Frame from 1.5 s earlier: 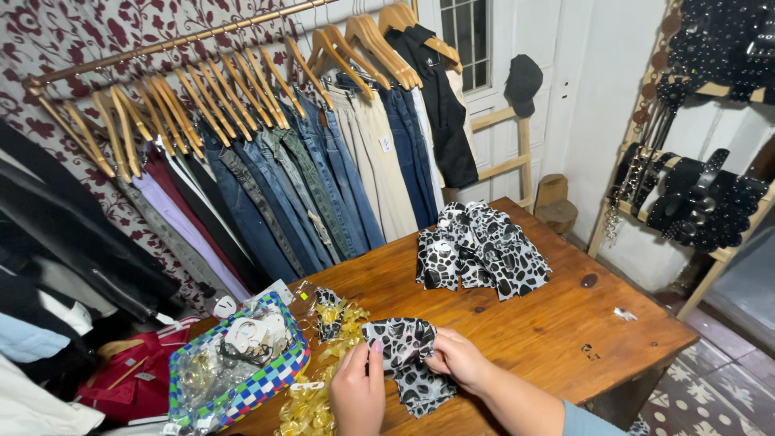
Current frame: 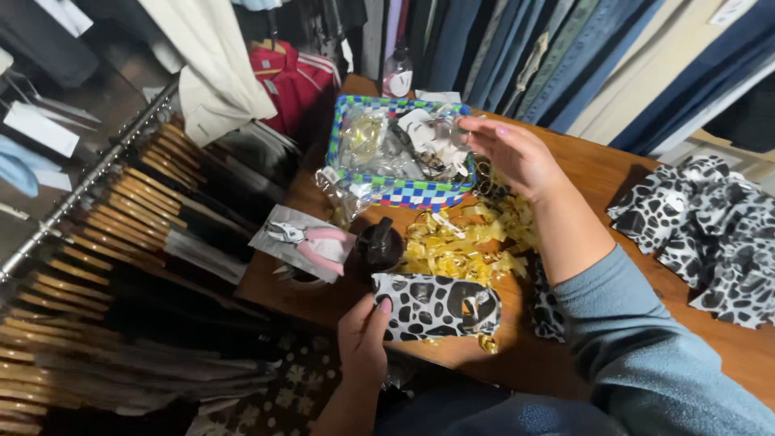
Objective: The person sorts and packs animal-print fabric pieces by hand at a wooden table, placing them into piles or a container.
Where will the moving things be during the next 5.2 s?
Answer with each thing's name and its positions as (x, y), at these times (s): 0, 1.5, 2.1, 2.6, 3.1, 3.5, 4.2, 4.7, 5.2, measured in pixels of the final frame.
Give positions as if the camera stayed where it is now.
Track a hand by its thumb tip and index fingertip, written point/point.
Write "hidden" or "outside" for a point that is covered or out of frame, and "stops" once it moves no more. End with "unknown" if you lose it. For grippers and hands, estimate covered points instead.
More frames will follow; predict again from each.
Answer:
animal-print plastic bag: (436, 308) (575, 291) (552, 281) (544, 284) (536, 299) stops
left hand: (388, 301)/(364, 331) (595, 345)/(604, 314) (598, 312)/(589, 265) (571, 313)/(592, 293) (571, 331)/(581, 302) (611, 333)/(614, 311) (643, 301)/(615, 302) (632, 302)/(620, 305) (574, 286)/(541, 305)
right hand: (496, 130)/(467, 123) (640, 270)/(631, 248) (636, 272)/(634, 257) (621, 270)/(635, 252) (635, 275)/(641, 246) (742, 248)/(737, 249) (766, 305)/(748, 305) (679, 313)/(672, 305) (627, 289)/(626, 276)

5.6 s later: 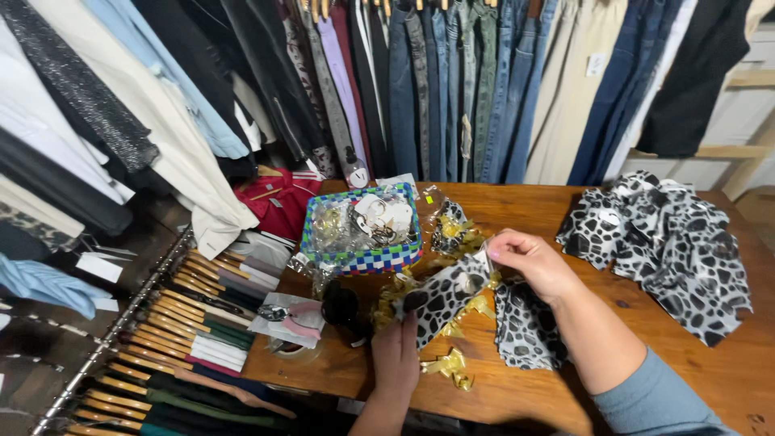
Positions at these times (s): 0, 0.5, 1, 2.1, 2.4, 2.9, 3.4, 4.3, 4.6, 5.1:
animal-print plastic bag: (442, 297) (392, 338) (407, 324) (520, 325) (522, 351) stops
animal-print plastic bag: hidden hidden hidden (696, 308) (677, 294) (695, 325) (655, 344) (565, 317) (531, 313) (523, 309)
black ring bracelets: hidden hidden hidden hidden hidden hidden hidden hidden (491, 283) (378, 216)
white jewelry card: (486, 256) (388, 196) (386, 225) (386, 225) (386, 225) (386, 225) (386, 225) (386, 225) (386, 225) hidden
left hand: (411, 315)/(407, 344) (361, 361)/(357, 396) (384, 346)/(387, 373) (493, 370)/(517, 351) (518, 375)/(518, 350) (545, 376)/(544, 355) (641, 330)/(639, 327) (533, 310)/(565, 302) (489, 280)/(491, 277) (365, 206)/(362, 205)
right hand: (489, 252)/(487, 252) (389, 195)/(388, 198) (392, 197)/(391, 184) (587, 298)/(585, 292) (661, 313)/(688, 300) (690, 333)/(710, 335) (640, 348)/(652, 339) (588, 340)/(592, 335) (558, 337)/(561, 335) (552, 333)/(556, 329)

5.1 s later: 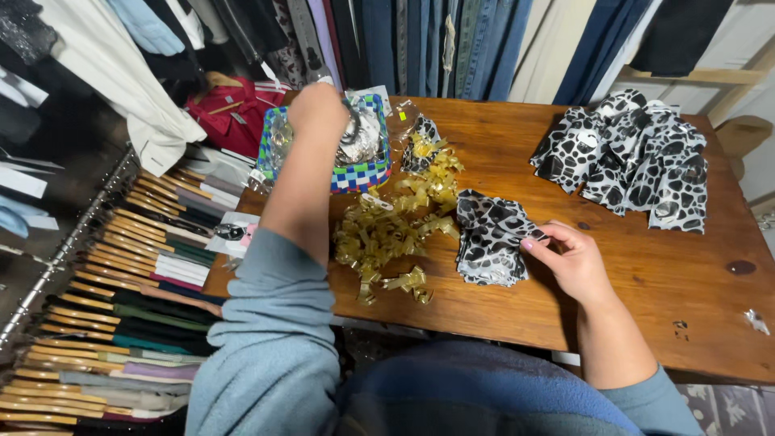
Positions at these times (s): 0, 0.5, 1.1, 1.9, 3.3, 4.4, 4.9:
animal-print plastic bag: (496, 222) (528, 209) (553, 234) (521, 235) (571, 251) stops
animal-print plastic bag: (567, 151) (567, 151) (567, 151) (567, 151) (573, 150) (612, 199) (607, 234)
black ring bracelets: (349, 124) (335, 135) stops
white jewelry card with brown back: hidden hidden hidden hidden (589, 135) (609, 173) (580, 208)
left hand: (334, 110)/(330, 109) (515, 213)/(488, 190) (516, 194)/(512, 197) (486, 215)/(486, 203) (489, 201)/(501, 201) (591, 170)/(599, 151) (608, 192)/(618, 184)
right hand: (522, 246)/(526, 242) (526, 249)/(528, 241) (540, 263)/(544, 258) (477, 274)/(497, 225) (571, 182)/(577, 181) (630, 235)/(625, 232) (633, 269)/(651, 240)

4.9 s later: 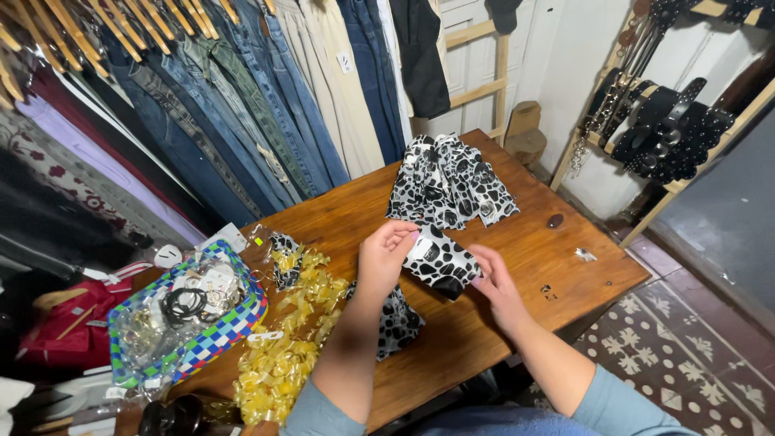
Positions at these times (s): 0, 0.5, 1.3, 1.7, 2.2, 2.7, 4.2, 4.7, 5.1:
animal-print plastic bag: (441, 260) (411, 264) (405, 264) (408, 269) (399, 271) (371, 278) (372, 279) (388, 289) (386, 303)
white jewelry card with brown back: (420, 247) (391, 255) (381, 258) (383, 261) (369, 269) (326, 290) (180, 301) stops
left hand: (416, 234)/(419, 225) (381, 244)/(384, 246) (371, 267)/(365, 256) (374, 271)/(366, 265) (366, 270)/(361, 271) (317, 282)/(317, 279) (356, 297)/(348, 329) (380, 316)/(363, 301) (378, 341)/(353, 309)
right hand: (473, 275)/(474, 244) (446, 275)/(441, 267) (437, 270)/(433, 263) (438, 271)/(434, 264) (433, 273)/(424, 269) (405, 269)/(406, 272) (415, 293)/(415, 298) (413, 305)/(419, 310) (411, 336)/(424, 319)

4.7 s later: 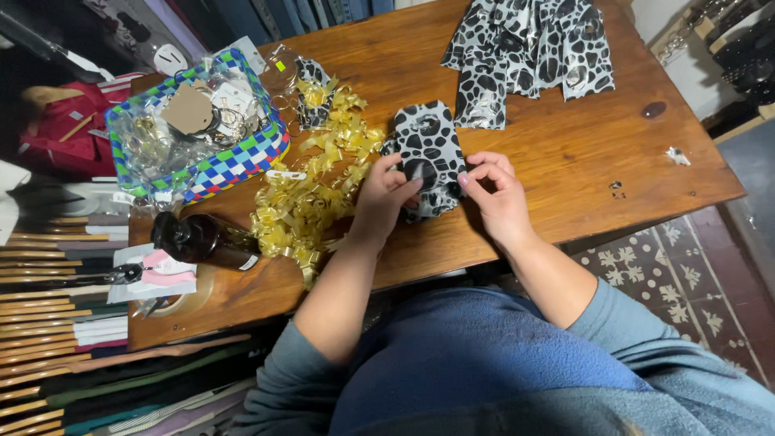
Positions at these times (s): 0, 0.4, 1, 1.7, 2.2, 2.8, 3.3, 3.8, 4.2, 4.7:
animal-print plastic bag: (427, 155) (420, 172) (419, 192) stops
animal-print plastic bag: (481, 97) (481, 97) (481, 97) (481, 97) (478, 99) (431, 141) (459, 151) (448, 173) (438, 171) (444, 154)
white jewelry card with brown back: (189, 110) (189, 110) (164, 94) (140, 79) (170, 126) stops
left hand: (423, 181)/(402, 161) (411, 208)/(387, 168) (225, 121)/(194, 73) (111, 75)/(109, 70) (98, 99)/(74, 73) (371, 143)/(379, 119) (426, 151)/(428, 154) (415, 190)/(448, 153) (432, 176)/(432, 170) (269, 99)/(266, 99)
right hand: (460, 177)/(465, 184) (446, 210)/(467, 195) (436, 216)/(428, 194) (488, 118)/(506, 109) (492, 117)/(502, 97) (484, 147)/(493, 113) (494, 147)/(508, 111) (480, 159)/(490, 120) (466, 155)/(474, 127) (481, 141)/(484, 131)

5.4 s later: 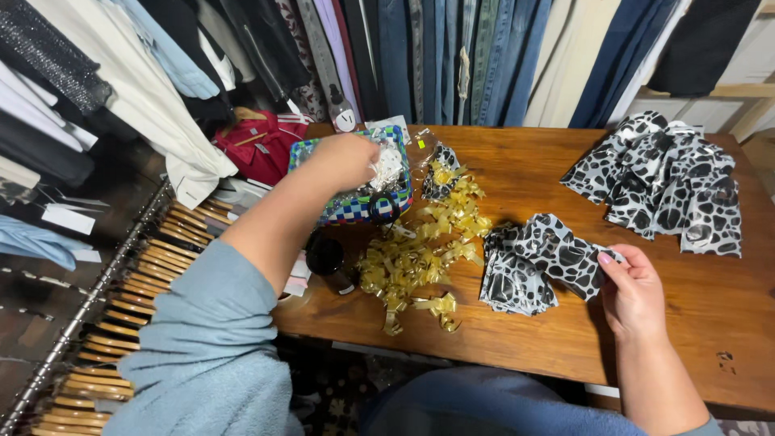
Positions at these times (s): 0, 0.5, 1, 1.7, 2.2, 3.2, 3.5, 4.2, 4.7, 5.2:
animal-print plastic bag: (561, 253) (597, 260) (559, 249) (542, 260) (520, 280) (520, 280) (520, 280) (520, 280) (520, 280) hidden
animal-print plastic bag: (711, 214) (711, 214) (711, 214) (711, 214) (711, 214) (623, 254) (614, 256) (583, 236) (547, 235) (512, 246)
left hand: (370, 172)/(371, 164) (376, 159)/(368, 151) (540, 276)/(509, 228) (539, 206)/(532, 193) (527, 291)/(534, 262) (644, 249)/(647, 247) (621, 251)/(618, 251) (346, 109)/(353, 120) (397, 145)/(404, 132) (499, 219)/(499, 227)
right hand: (602, 258)/(612, 250) (638, 267)/(648, 262) (603, 258)/(610, 259) (567, 276)/(567, 287) (591, 264)/(610, 253) (634, 265)/(661, 250) (632, 277)/(661, 253) (583, 265)/(591, 248) (542, 251)/(549, 231) (532, 267)/(531, 259)

